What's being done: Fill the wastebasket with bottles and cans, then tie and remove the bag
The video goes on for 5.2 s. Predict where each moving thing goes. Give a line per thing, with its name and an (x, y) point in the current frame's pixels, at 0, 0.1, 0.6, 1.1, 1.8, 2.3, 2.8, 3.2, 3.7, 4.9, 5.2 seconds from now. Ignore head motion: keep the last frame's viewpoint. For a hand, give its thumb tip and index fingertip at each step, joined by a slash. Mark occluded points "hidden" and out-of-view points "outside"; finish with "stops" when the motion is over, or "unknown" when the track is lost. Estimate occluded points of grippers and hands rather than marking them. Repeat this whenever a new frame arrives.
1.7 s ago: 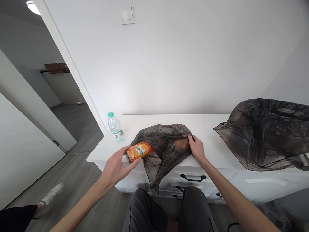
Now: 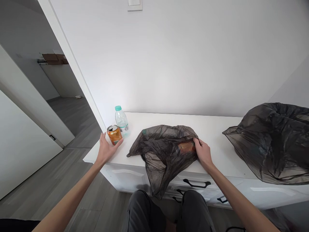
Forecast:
orange soda can: (186, 148) (186, 148) (186, 148) (169, 152) (139, 161) (107, 152) (109, 143) stops
loose black plastic bag: (164, 153) (165, 153) (166, 150) (167, 148) (167, 151) (167, 151) (166, 152) (165, 152) (169, 145) (170, 143) (168, 139)
left hand: (121, 141)/(107, 133) (119, 142)/(105, 134) (154, 164)/(164, 159) unknown
right hand: (196, 139)/(195, 146) (196, 139)/(195, 146) (199, 138)/(199, 147) (200, 137)/(199, 146) (201, 137)/(200, 146) (197, 139)/(197, 148) (197, 139)/(197, 147) (197, 139)/(197, 147) (198, 137)/(197, 146) (202, 135)/(196, 140) (201, 135)/(195, 141)

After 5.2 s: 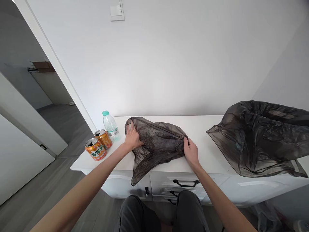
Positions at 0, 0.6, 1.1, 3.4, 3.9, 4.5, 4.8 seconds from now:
clear bottle with teal cap: (151, 139) (145, 147) (108, 133) (112, 134) stops
loose black plastic bag: (155, 144) (159, 149) (171, 150) (164, 179) (162, 187) (163, 177) (166, 167)
left hand: (144, 142)/(142, 127) (139, 155)/(133, 152) (86, 144)/(72, 159) (130, 136)/(135, 126) (124, 151)/(136, 142) (147, 150)/(146, 141) (145, 169)/(153, 158)
right hand: (185, 138)/(181, 143) (187, 139)/(183, 144) (197, 138)/(194, 143) outside (161, 166)/(162, 152) (170, 160)/(172, 149) (173, 151)/(176, 143)

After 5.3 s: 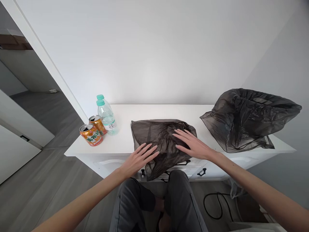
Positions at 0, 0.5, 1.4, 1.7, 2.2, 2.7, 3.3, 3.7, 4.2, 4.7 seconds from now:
loose black plastic bag: (163, 144) (166, 138) (161, 133) (160, 136) (162, 150) (146, 148) (144, 144) (146, 143) (142, 140) (142, 142)
left hand: (143, 160)/(159, 154) (141, 139)/(140, 149) (160, 137)/(160, 128) (152, 138)/(154, 130) (156, 151)/(163, 145) unknown
right hand: (178, 147)/(173, 134) (197, 149)/(188, 146) (184, 133)/(186, 135) (184, 141)/(192, 144) (175, 150)/(173, 142) (142, 133)/(143, 135) (145, 141)/(154, 125) (158, 138)/(158, 142) (149, 135)/(152, 136) (151, 132)/(154, 133)

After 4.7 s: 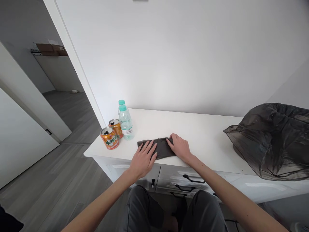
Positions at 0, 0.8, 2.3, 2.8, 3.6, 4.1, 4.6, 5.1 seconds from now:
loose black plastic bag: (158, 148) (161, 142) (212, 125) (220, 124) stops
brown wastebasket: (275, 140) (275, 140) (275, 140) (275, 140) (229, 138) (187, 132) (186, 125) (186, 125)
black bin liner bag: (273, 140) (273, 140) (273, 140) (273, 140) (229, 138) (186, 134) (186, 126) (186, 126)
left hand: (156, 155)/(157, 144) (141, 144)/(143, 142) (148, 143)/(148, 143) (145, 144)/(146, 144) (142, 147)/(144, 146) (142, 147)/(144, 146) (144, 147)/(145, 146) (129, 107)/(125, 100)
right hand: (168, 139)/(170, 140) (157, 152)/(159, 142) (204, 129)/(205, 126) (243, 138)/(240, 122) (241, 129)/(243, 129) (191, 130)/(196, 125) (203, 149)/(213, 133) (217, 144)/(219, 140)

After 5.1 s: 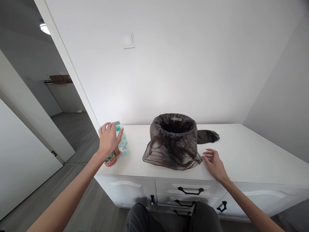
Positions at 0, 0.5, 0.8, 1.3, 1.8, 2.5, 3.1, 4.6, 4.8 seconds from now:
orange soda can: (110, 159) (110, 159) (110, 159) (110, 159) (110, 159) (110, 159) (110, 159) (111, 164) (124, 131)
clear bottle with teal cap: (120, 133) (120, 133) (120, 133) (120, 133) (120, 133) (120, 135) (151, 101) hidden hidden
clear bottle with teal cap: (122, 140) (129, 112) (163, 114) (168, 123) (166, 131) hidden hidden hidden hidden
black bin liner bag: (172, 142) (172, 142) (172, 142) (172, 142) (177, 133) (175, 135) stops
left hand: (123, 130)/(121, 124) (126, 108)/(121, 97) (165, 103)/(165, 97) (171, 122)/(171, 120) (171, 145)/(155, 118) (122, 126)/(119, 121) (142, 92)/(140, 83) (117, 161)/(107, 143) (127, 136)/(115, 115)
right hand: (204, 155)/(207, 150) (203, 156)/(203, 153) (204, 155)/(203, 153) (204, 154)/(202, 153) (204, 147)/(203, 146) (213, 153)/(215, 150) (204, 153)/(206, 151) (205, 156)/(205, 155) (205, 156)/(204, 154)

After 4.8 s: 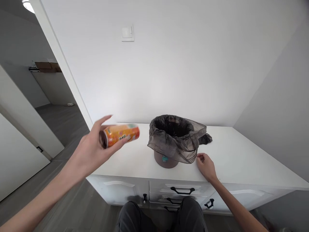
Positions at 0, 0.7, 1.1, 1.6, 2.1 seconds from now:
orange soda can: (108, 147) (109, 145) (150, 111) (178, 131) (178, 131)
orange soda can: (120, 135) (176, 130) stops
left hand: (123, 141)/(110, 117) (116, 142)/(112, 139) (143, 105)/(142, 101) (158, 128)/(155, 118) (142, 132)/(142, 135)

